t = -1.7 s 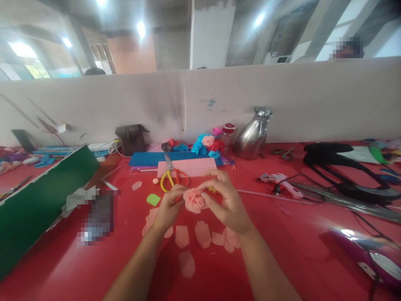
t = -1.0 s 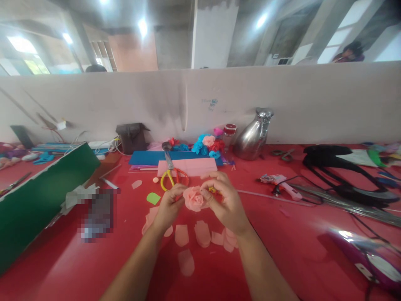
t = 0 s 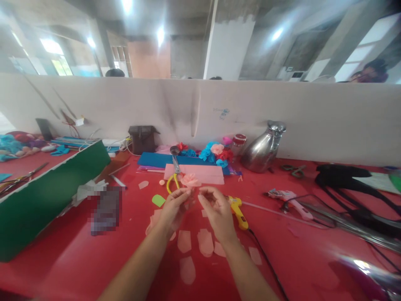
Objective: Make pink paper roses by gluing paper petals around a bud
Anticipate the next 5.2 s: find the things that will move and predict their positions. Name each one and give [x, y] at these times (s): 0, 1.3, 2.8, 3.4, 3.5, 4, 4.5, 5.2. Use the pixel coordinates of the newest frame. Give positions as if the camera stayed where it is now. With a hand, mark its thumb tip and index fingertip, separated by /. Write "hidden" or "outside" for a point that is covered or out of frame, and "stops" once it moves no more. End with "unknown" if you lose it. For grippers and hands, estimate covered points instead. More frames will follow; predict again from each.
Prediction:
pink paper rose on a stem: [190, 181] [193, 184] [193, 188] [192, 195] [192, 194] [189, 193] [185, 183] [187, 184]
left hand: [191, 191]/[190, 190] [195, 197]/[193, 194] [197, 200]/[196, 193] [189, 198]/[190, 196] [187, 197]/[189, 196] [188, 199]/[189, 194] [188, 193]/[188, 190] [187, 190]/[187, 190]
right hand: [201, 196]/[200, 191] [197, 195]/[195, 192] [200, 194]/[198, 196] [195, 201]/[194, 195] [195, 201]/[194, 195] [195, 200]/[193, 196] [192, 200]/[189, 196] [233, 212]/[240, 214]

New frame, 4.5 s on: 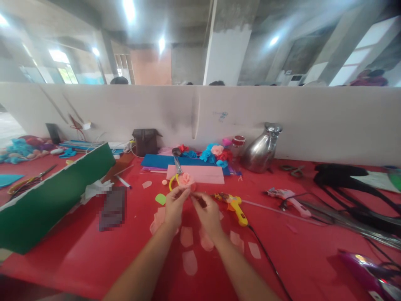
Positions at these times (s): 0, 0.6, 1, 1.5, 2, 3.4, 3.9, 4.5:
yellow hot glue gun: [236, 207] [236, 205] [242, 186] [227, 190] [218, 196] [220, 196] [220, 196] [227, 193]
right hand: [194, 197]/[191, 194] [234, 210]/[240, 212] [232, 195]/[232, 188] [217, 193]/[218, 193] [209, 199]/[208, 198] [208, 200]/[211, 200] [208, 199]/[210, 200] [217, 196]/[220, 202]

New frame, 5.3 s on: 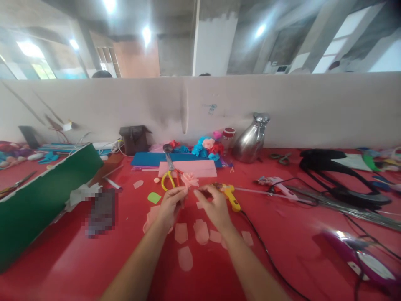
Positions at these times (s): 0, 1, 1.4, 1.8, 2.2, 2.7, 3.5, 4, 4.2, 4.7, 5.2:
pink paper rose on a stem: [189, 181] [196, 184] [196, 185] [193, 183] [189, 189] [194, 199] [196, 200] [186, 191] [186, 188] [187, 187] [176, 180]
left hand: [188, 191]/[187, 194] [193, 194]/[196, 192] [194, 195]/[196, 193] [191, 192]/[192, 191] [187, 193]/[189, 192] [184, 193]/[191, 193] [186, 193]/[193, 195] [187, 194]/[190, 190] [186, 192]/[188, 187] [185, 191]/[188, 191] [182, 187]/[183, 185]
right hand: [198, 190]/[198, 193] [196, 192]/[196, 189] [195, 191]/[195, 190] [196, 191]/[197, 188] [198, 192]/[197, 191] [206, 187]/[198, 188] [219, 182]/[201, 187] [224, 178]/[208, 178] [222, 178]/[203, 178] [218, 179]/[203, 182] [202, 187]/[200, 189]

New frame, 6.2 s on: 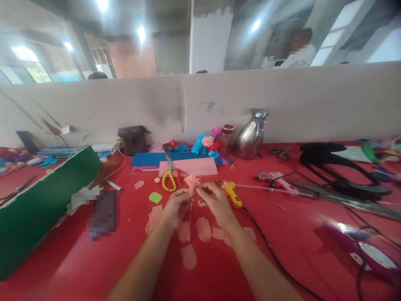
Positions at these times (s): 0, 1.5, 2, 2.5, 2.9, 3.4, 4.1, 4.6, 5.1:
pink paper rose on a stem: [192, 182] [193, 183] [192, 183] [185, 179] [186, 179] [195, 175] [186, 179] [187, 179] [193, 175]
left hand: [192, 193]/[191, 193] [194, 195]/[194, 197] [194, 194]/[193, 196] [190, 190]/[190, 191] [190, 190]/[189, 190] [186, 188]/[184, 184] [189, 191]/[187, 186] [189, 191]/[188, 193] [175, 188]/[173, 187]
right hand: [197, 189]/[196, 190] [196, 188]/[197, 191] [195, 188]/[196, 190] [191, 194]/[192, 190] [191, 198]/[190, 190] [194, 194]/[195, 192] [190, 196]/[191, 195] [190, 197]/[191, 196] [194, 192]/[195, 192]

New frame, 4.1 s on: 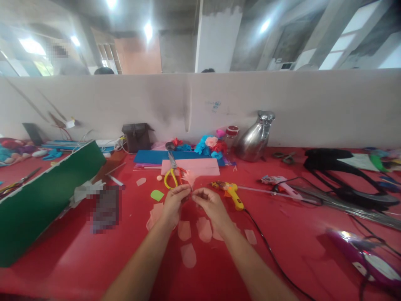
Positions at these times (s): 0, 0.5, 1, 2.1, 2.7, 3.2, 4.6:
pink paper rose on a stem: [189, 178] [189, 178] [196, 174] [194, 184] [187, 184] [197, 185] [230, 131]
left hand: [191, 190]/[190, 186] [192, 190]/[190, 193] [178, 187]/[176, 186] [194, 193]/[195, 191] [187, 189]/[190, 190] [192, 191]/[196, 190] [192, 194]/[193, 181]
right hand: [192, 196]/[193, 195] [193, 196]/[193, 196] [197, 192]/[198, 192] [197, 194]/[195, 193] [210, 195]/[208, 203] [196, 193]/[197, 193] [226, 132]/[226, 137]

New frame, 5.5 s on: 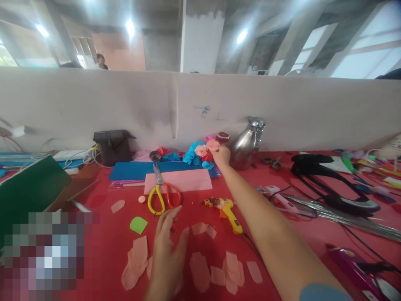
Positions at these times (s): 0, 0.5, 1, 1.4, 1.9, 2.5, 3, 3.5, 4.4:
left hand: [183, 227]/[180, 207] [183, 227]/[182, 209] [168, 216]/[179, 246] [176, 251]/[195, 223] [154, 205]/[164, 207] [156, 207]/[164, 206] [176, 204]/[180, 203] [177, 211]/[179, 213] [191, 221]/[197, 224]
right hand: [211, 147]/[214, 149] [218, 155]/[215, 153] [181, 221]/[171, 206] [178, 238]/[172, 232] [202, 216]/[201, 217] [170, 274]/[161, 277] [171, 264]/[164, 270] [185, 243]/[177, 243] [205, 218]/[200, 221]

